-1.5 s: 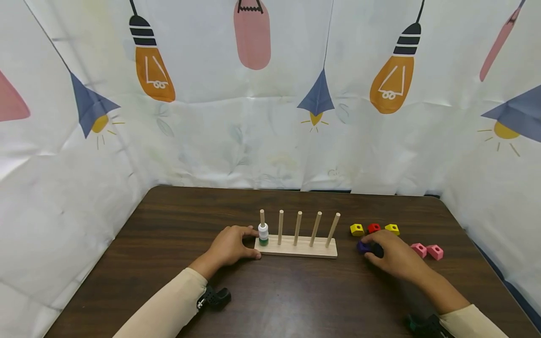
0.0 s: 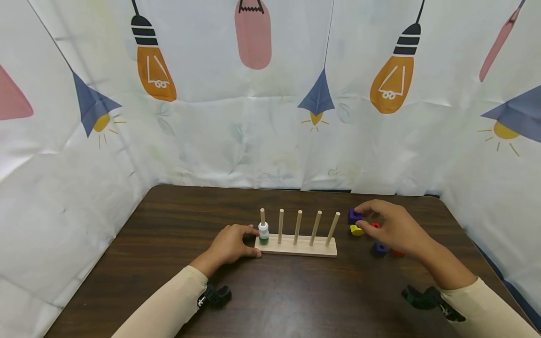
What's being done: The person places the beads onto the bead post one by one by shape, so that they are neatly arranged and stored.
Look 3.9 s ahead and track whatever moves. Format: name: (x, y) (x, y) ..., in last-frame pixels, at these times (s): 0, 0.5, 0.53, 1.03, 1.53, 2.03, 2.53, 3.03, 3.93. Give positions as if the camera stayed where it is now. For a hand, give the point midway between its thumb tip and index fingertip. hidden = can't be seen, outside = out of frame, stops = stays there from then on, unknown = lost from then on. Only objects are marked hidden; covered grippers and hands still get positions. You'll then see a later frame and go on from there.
purple square bead: (355, 217) (349, 206) (348, 206) (334, 205) (321, 207) (308, 207) (296, 207) (288, 206) (281, 209)
right hand: (352, 222) (345, 212) (344, 211) (330, 211) (315, 213) (303, 213) (291, 212) (281, 210) (273, 213)

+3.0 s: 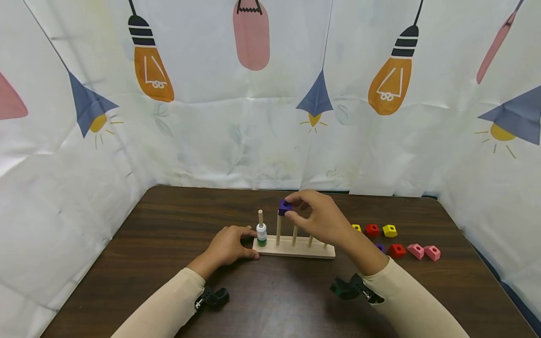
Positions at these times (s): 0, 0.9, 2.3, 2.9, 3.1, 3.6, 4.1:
purple square bead: (286, 207) (279, 210) (278, 238) stops
right hand: (279, 212) (271, 214) (275, 228) (276, 231) (277, 232) (291, 249) (327, 256)

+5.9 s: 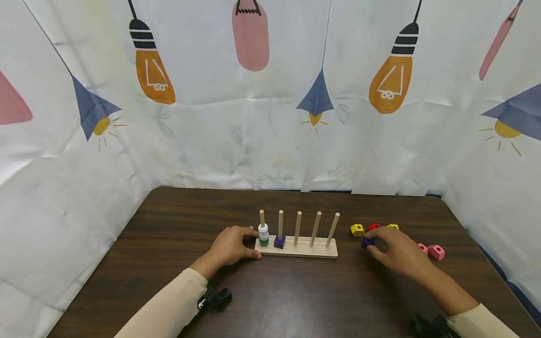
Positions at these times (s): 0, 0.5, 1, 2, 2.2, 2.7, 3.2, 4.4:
purple square bead: (367, 242) (362, 229) (359, 219) (346, 210) (341, 210) (330, 210) (320, 209) (291, 209)
right hand: (362, 246) (358, 233) (355, 223) (339, 212) (335, 213) (323, 212) (312, 213) (281, 211)

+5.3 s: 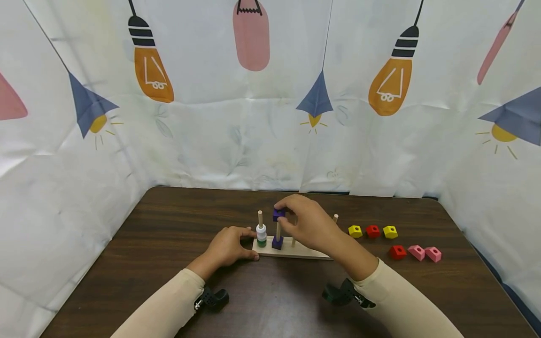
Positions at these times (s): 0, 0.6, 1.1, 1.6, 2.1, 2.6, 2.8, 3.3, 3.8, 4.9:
purple square bead: (279, 214) (279, 221) (278, 232) (278, 239) stops
red square bead: (397, 252) (397, 252) (397, 252) (397, 252) (397, 252) (397, 252) (397, 252) (397, 252) (397, 252) (382, 252)
right hand: (269, 217) (271, 215) (277, 221) (276, 226) (279, 238) (300, 252) (314, 254) (354, 249) (387, 249) (374, 255)

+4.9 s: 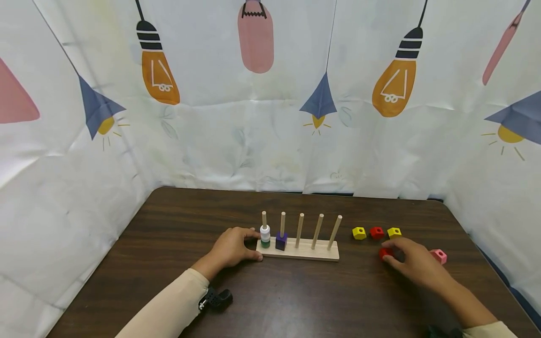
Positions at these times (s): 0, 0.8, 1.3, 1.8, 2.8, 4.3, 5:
red square bead: (385, 253) (359, 247) (356, 236) (357, 220) (342, 207) (299, 207) (286, 206)
right hand: (378, 256) (354, 253) (351, 240) (351, 225) (335, 211) (290, 210) (277, 207)

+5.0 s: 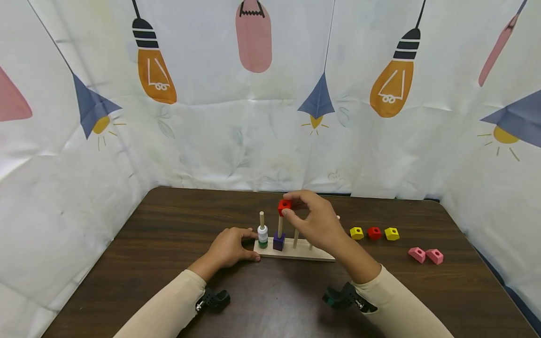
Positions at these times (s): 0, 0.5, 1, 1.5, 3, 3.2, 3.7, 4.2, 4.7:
red square bead: (284, 207) (280, 208) (281, 217) (280, 228) (280, 234) stops
right hand: (275, 208) (271, 209) (272, 215) (277, 218) (308, 256) (317, 256) (345, 237) stops

